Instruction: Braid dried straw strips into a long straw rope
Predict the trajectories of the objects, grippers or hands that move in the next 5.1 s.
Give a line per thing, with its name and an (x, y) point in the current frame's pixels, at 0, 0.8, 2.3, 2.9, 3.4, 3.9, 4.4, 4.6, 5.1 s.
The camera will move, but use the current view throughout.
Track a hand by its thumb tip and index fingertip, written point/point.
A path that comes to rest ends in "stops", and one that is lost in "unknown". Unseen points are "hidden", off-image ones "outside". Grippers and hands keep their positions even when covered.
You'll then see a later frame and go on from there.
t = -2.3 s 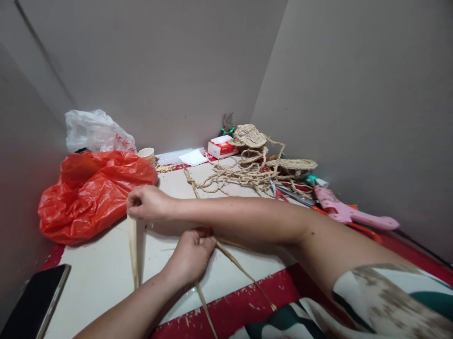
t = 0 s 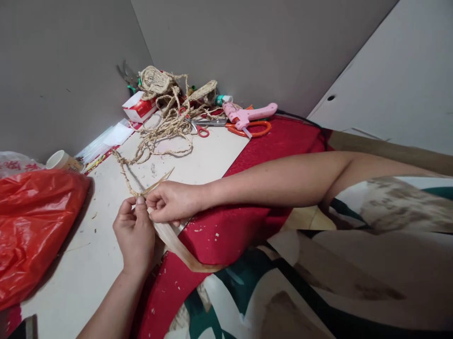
braided straw rope: (130, 184) (127, 181) (113, 173) (132, 183) (134, 182) (135, 182) (134, 186) (133, 189) (132, 185)
wide dried straw strip: (177, 247) (171, 207) (58, 263) stops
left hand: (145, 198)/(146, 203) (144, 197)/(142, 204) (150, 202)/(149, 210) (150, 199)/(150, 203) (152, 198)/(151, 202) (155, 202)/(156, 202) (153, 202)/(151, 202) (152, 203)/(149, 204) (148, 201)/(141, 201)
right hand: (154, 219)/(159, 216) (147, 179)/(154, 180) unknown

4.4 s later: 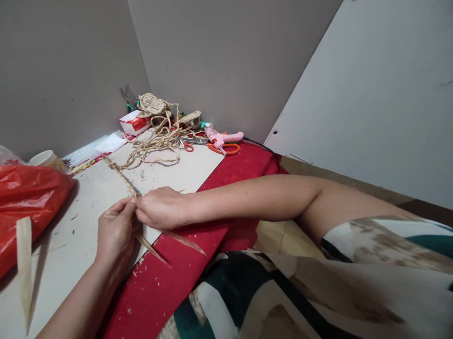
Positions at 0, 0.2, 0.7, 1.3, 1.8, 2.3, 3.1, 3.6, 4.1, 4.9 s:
left hand: (142, 200)/(139, 201) (141, 200)/(138, 203) (138, 197)/(131, 199) (136, 201)/(135, 200) (150, 206)/(139, 195) (144, 198)/(142, 203) (147, 201)/(143, 212) (145, 201)/(141, 212) (148, 198)/(141, 208) (147, 212)/(144, 217)
right hand: (139, 214)/(141, 216) (138, 209)/(149, 212) (126, 207)/(145, 211) (137, 201)/(144, 207) (138, 202)/(151, 199) (140, 203)/(145, 206) (154, 197)/(160, 201) (151, 215)/(162, 223) (136, 189)/(153, 196) (144, 202)/(151, 209)

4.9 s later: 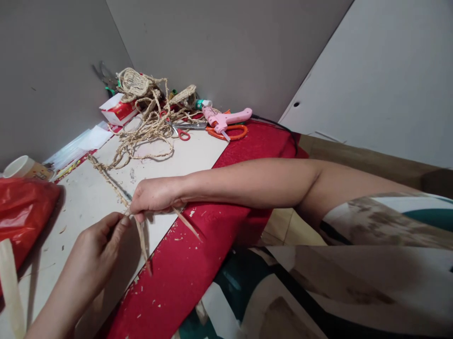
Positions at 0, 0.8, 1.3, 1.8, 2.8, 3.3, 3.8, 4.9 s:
wide dried straw strip: (11, 287) (11, 287) (11, 287) (11, 287) (11, 287) (11, 287) (11, 287) (114, 281)
left hand: (136, 226)/(134, 230) (114, 216)/(113, 210) (131, 216)/(134, 220) (135, 213)/(135, 222) (140, 217)/(138, 220) (137, 215)/(135, 226) (108, 232)/(113, 243) (99, 231)/(94, 235)
right hand: (132, 214)/(140, 222) (124, 222)/(134, 221) (139, 215)/(145, 222) (142, 209)/(146, 216) (124, 209)/(143, 211) (130, 214)/(144, 218) (128, 214)/(140, 209) (122, 212)/(136, 212)

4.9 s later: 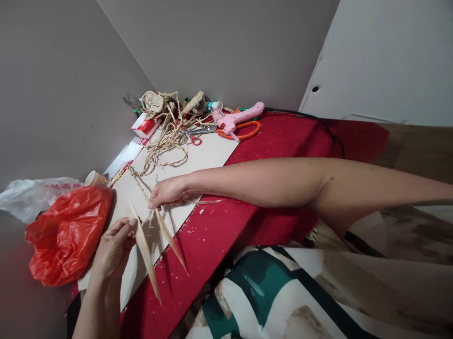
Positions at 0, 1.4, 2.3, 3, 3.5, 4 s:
wide dried straw strip: (145, 252) (165, 226) (164, 246) (169, 242) (130, 262) (94, 280)
left hand: (136, 221)/(135, 223) (145, 214)/(143, 215) (153, 214)/(152, 212) (152, 214)/(149, 214) unknown

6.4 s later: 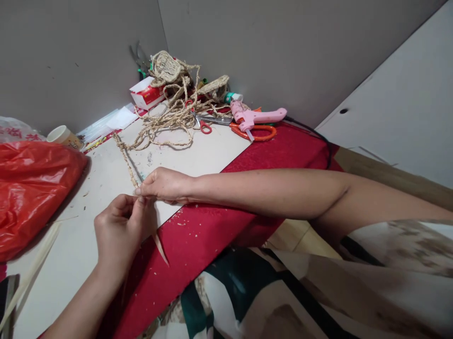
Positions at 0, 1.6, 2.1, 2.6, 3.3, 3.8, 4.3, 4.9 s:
left hand: (145, 199)/(141, 209) (146, 197)/(151, 204) (145, 195)/(150, 208) (147, 197)/(149, 203) (148, 200)/(147, 209) (143, 197)/(143, 206) unknown
right hand: (137, 194)/(146, 200) (150, 198)/(133, 173) (149, 199)/(131, 176) (150, 196)/(127, 177) (152, 210)/(160, 219) (154, 196)/(161, 202) (155, 203)/(158, 195) (180, 216)/(174, 212)

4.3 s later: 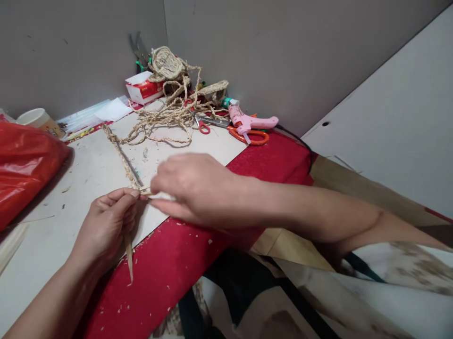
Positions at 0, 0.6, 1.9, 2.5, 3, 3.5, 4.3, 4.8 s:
right hand: (154, 200)/(156, 191) (182, 214)/(175, 210) (150, 193)/(158, 199) (151, 187)/(152, 191) (152, 185)/(158, 191) (144, 203)/(149, 211) (130, 202)/(142, 197) (146, 200)/(150, 206)

